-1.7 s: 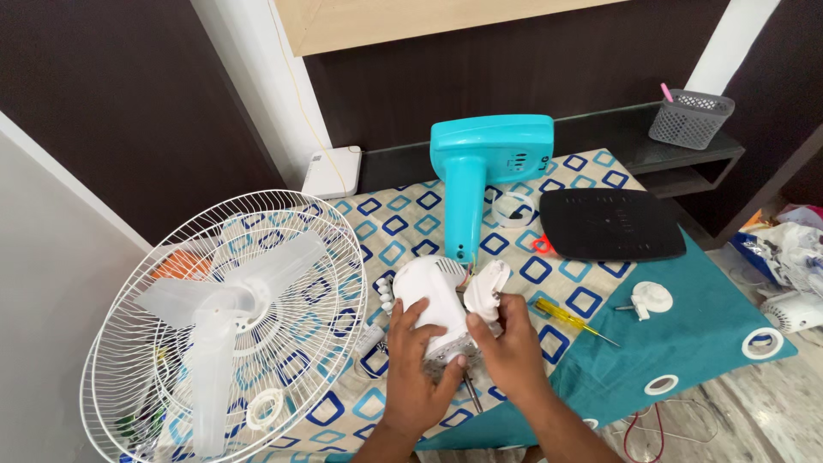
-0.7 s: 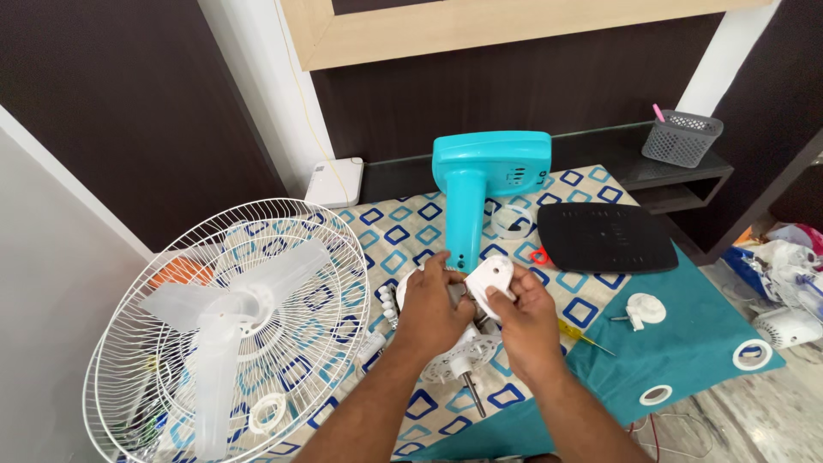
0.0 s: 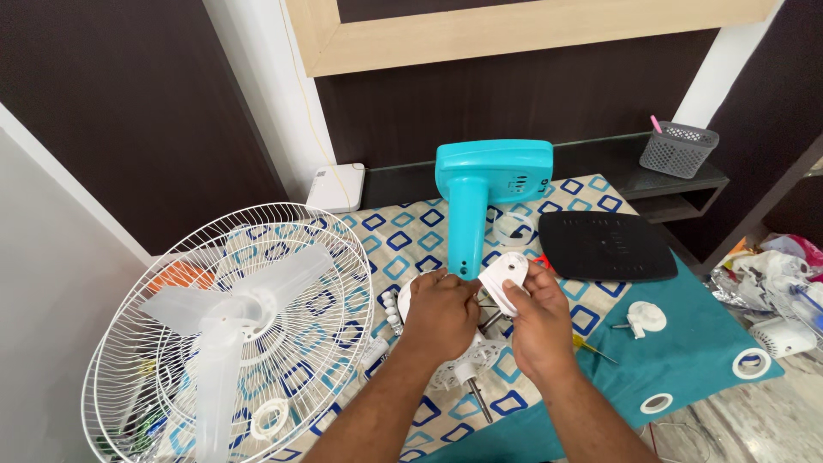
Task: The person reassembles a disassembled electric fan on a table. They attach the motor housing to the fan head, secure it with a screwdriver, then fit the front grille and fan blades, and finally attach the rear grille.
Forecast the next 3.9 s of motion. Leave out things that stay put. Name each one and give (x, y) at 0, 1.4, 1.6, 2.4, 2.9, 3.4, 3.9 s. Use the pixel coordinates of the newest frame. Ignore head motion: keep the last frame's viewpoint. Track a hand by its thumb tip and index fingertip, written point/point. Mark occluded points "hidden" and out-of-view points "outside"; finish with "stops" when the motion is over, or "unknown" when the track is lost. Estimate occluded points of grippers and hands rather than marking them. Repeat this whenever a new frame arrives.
white plastic neck bracket: (504, 279) (503, 276) (501, 277) (482, 290) (482, 291) (487, 298) (491, 299)
left hand: (471, 300)/(479, 287) (473, 314)/(469, 313) (476, 314)/(471, 311) (459, 307)/(460, 303) (450, 293)/(463, 281) (478, 292)/(465, 275) (488, 303)/(473, 286)
right hand: (508, 284)/(510, 263) (497, 284)/(487, 284) (492, 284)/(486, 283) (476, 298)/(474, 304) (481, 301)/(479, 306) (504, 325)/(488, 317) (514, 324)/(491, 321)

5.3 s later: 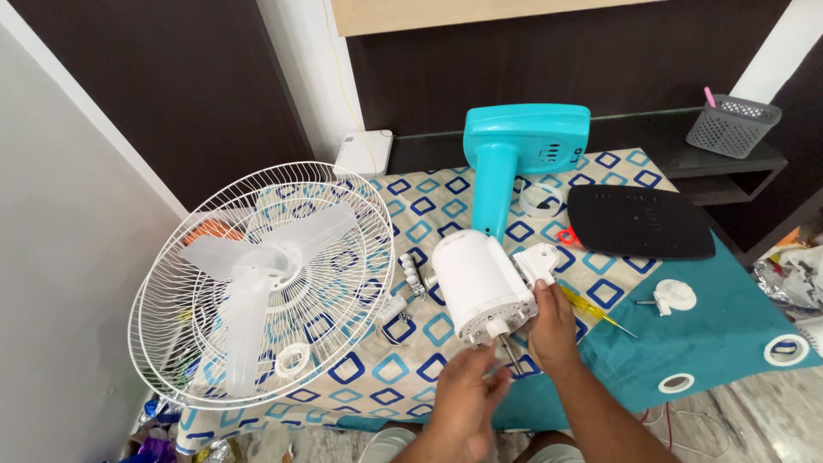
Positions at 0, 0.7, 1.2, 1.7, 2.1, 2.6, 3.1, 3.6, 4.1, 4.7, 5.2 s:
white fan motor: (481, 286) (463, 289) (447, 288) (454, 288) (454, 288) (450, 269) (447, 258) (441, 259) (441, 265) (445, 272) (439, 274)
white plastic neck bracket: (536, 265) (519, 272) (506, 277) (512, 282) (519, 290) stops
turquoise fan base: (517, 152) (517, 152) (517, 152) (517, 152) (517, 152) (517, 152) (519, 145) (504, 120) (725, 179) (703, 195) (723, 224)
small metal bolt: hidden hidden hidden hidden (526, 301) (570, 272) (509, 245) (509, 245) hidden hidden hidden
left hand: (487, 346)/(491, 351) (483, 310)/(492, 335) (484, 310)/(487, 336) (467, 357)/(474, 366) (434, 354)/(438, 361) (508, 319)/(497, 303) (519, 309)/(508, 268) (512, 309)/(501, 265) (506, 320)/(501, 271) (541, 292)/(518, 272) (502, 272)/(515, 273)
right hand: (544, 282)/(526, 273) (519, 296)/(512, 283) (504, 295)/(502, 313) (508, 293)/(509, 312) (533, 296)/(522, 310) (554, 261)/(551, 271) (497, 218)/(518, 217) (495, 205)/(500, 201) (616, 258)/(621, 255) (588, 258)/(586, 256) (566, 259)/(598, 254)

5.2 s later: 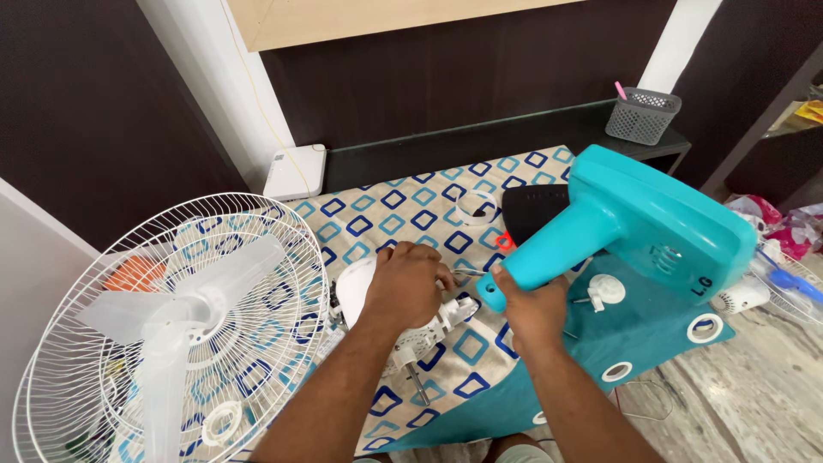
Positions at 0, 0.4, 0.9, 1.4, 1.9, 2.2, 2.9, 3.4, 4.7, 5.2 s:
white plastic neck bracket: (457, 311) (459, 306) (452, 301) (452, 292) (448, 281) (443, 281) (441, 279) (440, 292) hidden hidden
turquoise fan base: (633, 226) (615, 225) (609, 221) (580, 191) (579, 190) (586, 192) (588, 191) (567, 187) (562, 208) (567, 208)
left hand: (435, 292)/(449, 291) (443, 316)/(438, 310) (441, 318)/(429, 309) (446, 293)/(435, 261) (448, 316)/(434, 269) (445, 315)/(435, 270) (444, 315)/(433, 271) (446, 314)/(431, 268) (456, 297)/(429, 279) (458, 299)/(431, 276)
right hand: (497, 270)/(529, 261) (487, 269)/(516, 263) (476, 265)/(503, 249) (471, 256)/(485, 242) (477, 243)/(484, 232) (466, 249)/(478, 239) (461, 240)/(469, 237) (447, 254)/(479, 233) (611, 286)/(607, 274) (575, 310)/(577, 299)

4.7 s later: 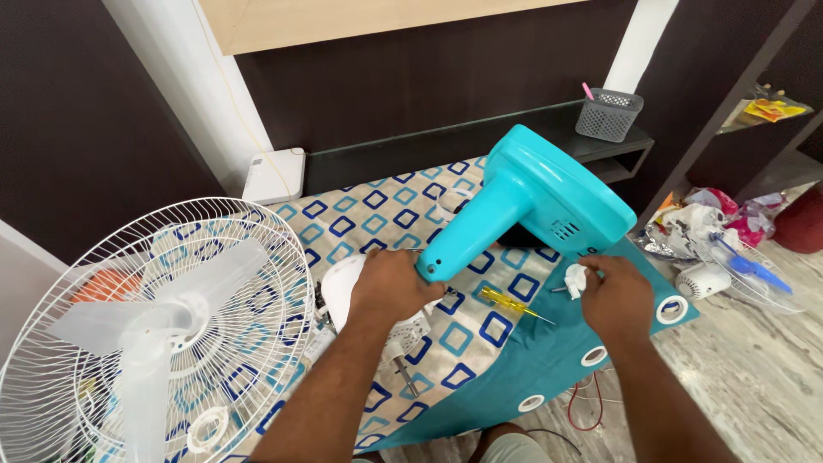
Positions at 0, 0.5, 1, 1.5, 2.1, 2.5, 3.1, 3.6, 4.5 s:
turquoise fan base: (538, 199) (541, 199) (541, 203) (540, 206) (544, 208) (542, 208) (543, 208) (543, 207) (549, 216)
small metal bolt: hidden hidden hidden hidden (450, 292) (446, 292) (421, 264) (426, 262) (424, 283)
right hand: (588, 272)/(583, 262) (555, 298)/(557, 287) (450, 341)/(449, 320) (467, 321)/(446, 310) (464, 299)/(456, 289) (458, 296)/(459, 290) (431, 272)/(430, 266) (437, 271)/(440, 259) (465, 276)/(452, 286)

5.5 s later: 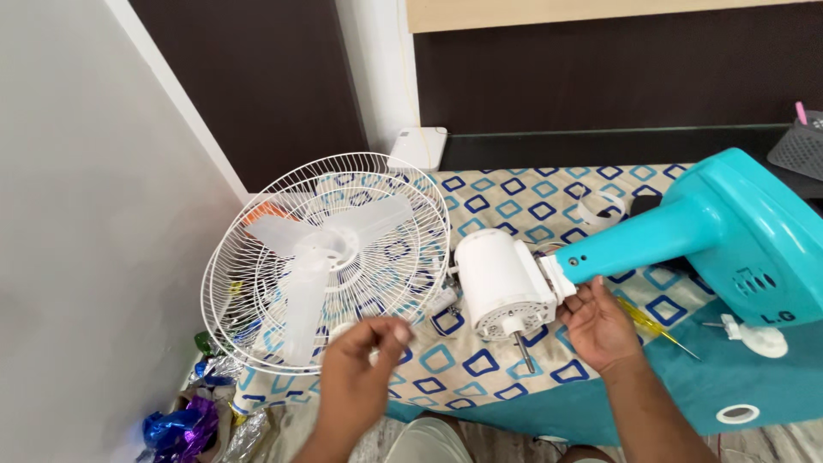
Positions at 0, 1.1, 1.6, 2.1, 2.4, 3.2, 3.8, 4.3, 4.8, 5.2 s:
white fan motor: (502, 286) (502, 286) (502, 286) (502, 286) (502, 286) (502, 286) (502, 286) (488, 311) (484, 323) (544, 298)
turquoise fan base: (720, 237) (722, 237) (719, 246) (732, 252) (731, 251) (726, 251) (726, 251) (746, 243) (721, 236) (737, 250)
left hand: (404, 334)/(409, 331) (283, 329)/(291, 319) (288, 342)/(294, 328) (274, 349)/(292, 354) (317, 379)/(336, 384) (427, 369)/(428, 373) (453, 343)/(459, 358) (458, 344)/(443, 337) (453, 360)/(419, 344) (550, 258)/(549, 249)
right hand: (601, 274)/(586, 281) (621, 278)/(599, 287) (628, 299)/(595, 298) (625, 306)/(585, 296) (621, 305)/(590, 302) (613, 323)/(606, 313) (720, 346)/(723, 342) (624, 262)/(597, 268) (633, 267)/(577, 266) (658, 293)/(610, 290)

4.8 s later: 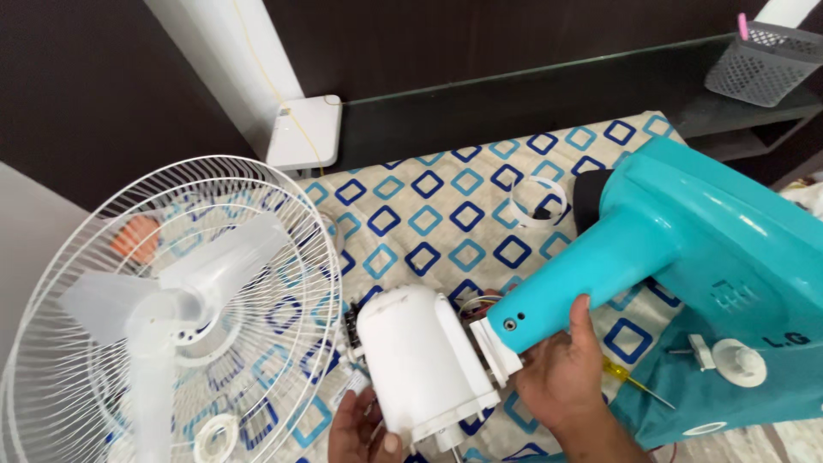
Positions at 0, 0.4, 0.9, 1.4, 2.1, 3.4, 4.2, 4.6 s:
white fan motor: (419, 365) (474, 398) (474, 398) (474, 398) (474, 398) (439, 408) (442, 404) (446, 410)
white plastic neck bracket: (495, 349) (495, 349) (495, 349) (495, 349) hidden (518, 364) stops
turquoise fan base: (694, 242) (713, 253) (713, 253) (713, 253) (713, 253) (713, 253) (727, 249) (709, 240)
left hand: (389, 418)/(350, 395) (474, 337)/(471, 318) (475, 287)/(469, 281) (495, 276)/(479, 256) (582, 407)/(573, 393) (505, 350)/(516, 334) (510, 355)/(515, 336) (513, 357)/(517, 340)
right hand: (587, 293)/(519, 287) (623, 325)/(562, 315) (691, 347)/(641, 346) (662, 357)/(627, 353) (578, 365)/(561, 363) (529, 302)/(511, 293) (556, 311)/(518, 309) (541, 306)/(521, 312)

